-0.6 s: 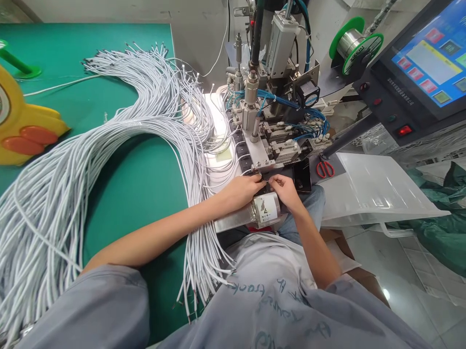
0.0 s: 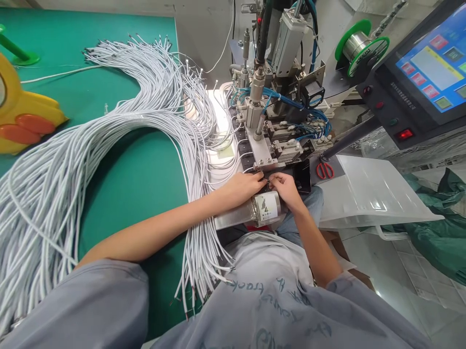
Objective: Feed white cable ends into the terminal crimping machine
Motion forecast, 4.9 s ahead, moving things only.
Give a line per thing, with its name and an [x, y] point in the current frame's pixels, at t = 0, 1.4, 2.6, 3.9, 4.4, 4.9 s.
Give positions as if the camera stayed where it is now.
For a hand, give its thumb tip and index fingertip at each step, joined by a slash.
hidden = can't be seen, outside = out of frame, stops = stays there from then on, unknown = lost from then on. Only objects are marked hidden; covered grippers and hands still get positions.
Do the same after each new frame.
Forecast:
white cable: [267, 179] [249, 170] [249, 170] hidden hidden hidden
white cable: hidden [242, 233] [284, 204] [276, 194] [270, 181] [266, 180]
left hand: [256, 186]/[261, 186] [271, 204]/[268, 207] [283, 206]/[282, 212] [266, 195]/[269, 200] [258, 184]/[259, 189] [254, 186]/[262, 183]
right hand: [267, 177]/[269, 180] [246, 227]/[242, 233] [293, 199]/[288, 200] [279, 192]/[279, 204] [274, 182]/[270, 182] [270, 180]/[268, 183]

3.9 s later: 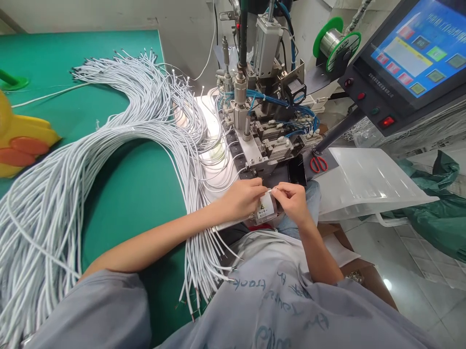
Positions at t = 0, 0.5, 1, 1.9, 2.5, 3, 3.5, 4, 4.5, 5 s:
white cable: [268, 191] [262, 179] [259, 179] [257, 178] [241, 172] [239, 170] [239, 170] [239, 170] hidden hidden
white cable: hidden hidden hidden hidden hidden [269, 216] [271, 189] [269, 187] stops
left hand: [261, 193]/[264, 198] [252, 184]/[254, 188] [249, 186]/[257, 182] [251, 186]/[256, 183] [232, 183]/[239, 173] [278, 208]/[276, 209] [265, 192]/[272, 195] stops
right hand: [272, 190]/[274, 201] [268, 180]/[264, 181] [264, 178]/[263, 181] [261, 176]/[265, 182] [237, 229]/[238, 236] [261, 213]/[258, 217] [276, 187]/[272, 187] [272, 187]/[269, 189] stops

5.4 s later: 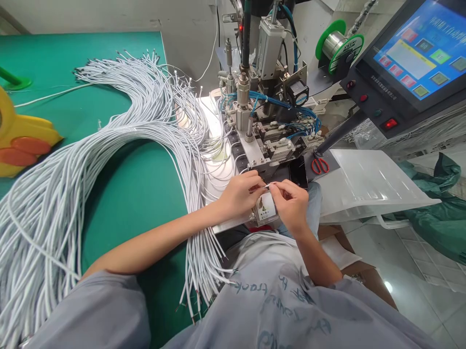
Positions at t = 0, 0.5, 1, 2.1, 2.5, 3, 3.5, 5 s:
white cable: [267, 186] [269, 186] [268, 188] [267, 182] [264, 181] [262, 180] [262, 180] [241, 176]
left hand: [263, 187]/[262, 192] [269, 190]/[268, 193] [261, 188]/[265, 194] [266, 188]/[266, 191] [257, 186]/[261, 191] [253, 186]/[257, 188] [253, 186]/[258, 185] [288, 242]/[274, 238]
right hand: [272, 185]/[266, 190] [273, 185]/[268, 188] [271, 187]/[271, 194] [273, 179]/[272, 183] [269, 180]/[269, 183] [265, 180]/[265, 184] [264, 180]/[265, 182] [195, 203]/[200, 208]

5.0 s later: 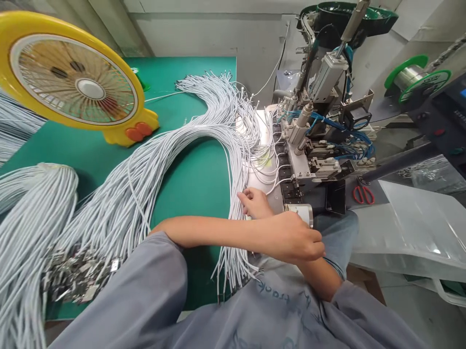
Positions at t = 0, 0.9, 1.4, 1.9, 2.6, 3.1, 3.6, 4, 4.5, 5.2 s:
white cable: [241, 197] [259, 208] [324, 216] [319, 208] [312, 201] [311, 200] [300, 190] stops
left hand: [324, 255]/[306, 247] [324, 243]/[317, 236] [316, 215]/[317, 218] [317, 210]/[313, 217] [306, 201]/[305, 208] [306, 202]/[304, 210] [288, 192]/[290, 195] [288, 192]/[295, 192] stops
right hand: [238, 194]/[240, 199] [282, 223]/[282, 232] [330, 218]/[326, 216] [321, 206]/[313, 211] [316, 202]/[308, 208] [314, 197]/[308, 205] [304, 189]/[301, 191] [304, 190]/[302, 193] [305, 190]/[303, 194] [305, 187]/[303, 193]

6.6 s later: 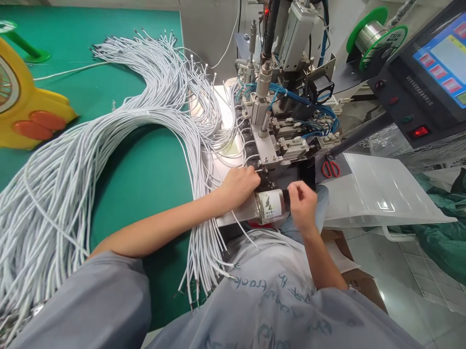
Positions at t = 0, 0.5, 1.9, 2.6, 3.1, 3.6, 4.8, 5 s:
white cable: [258, 173] [248, 168] [248, 168] hidden hidden hidden hidden hidden
white cable: hidden [266, 229] [284, 197] [280, 195] [269, 178] [270, 178] [253, 171] [242, 176]
left hand: [246, 180]/[248, 184] [287, 214]/[285, 211] [275, 199]/[282, 207] [274, 195]/[273, 201] [258, 182]/[259, 185] [258, 185]/[266, 180] [245, 178]/[247, 182] [237, 153]/[235, 152]
right hand: [287, 186]/[284, 195] [262, 227]/[258, 232] [286, 198]/[284, 205] [284, 191]/[279, 199] [273, 178]/[272, 180] [272, 177]/[272, 180] [282, 178]/[279, 186] [261, 193]/[258, 198]

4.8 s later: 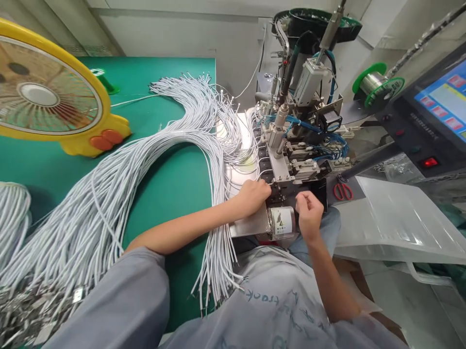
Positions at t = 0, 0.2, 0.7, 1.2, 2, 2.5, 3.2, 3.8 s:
white cable: [268, 186] [258, 190] stops
bunch of white cables: [230, 126] [230, 126] [230, 125] [226, 119] [227, 128] [230, 125] [237, 146] [231, 134]
left hand: [260, 192]/[261, 195] [255, 169]/[253, 167] [249, 139]/[239, 123] [243, 132]/[236, 116] [240, 152]/[228, 128] [242, 139]/[230, 132] [235, 172]/[236, 173] [244, 180]/[251, 181]
right hand: [295, 195]/[292, 202] [275, 207]/[272, 212] [272, 207]/[270, 211] [273, 207]/[270, 212] [274, 207]/[271, 212] [274, 207]/[270, 213] [275, 208]/[271, 213] [267, 207]/[262, 208]

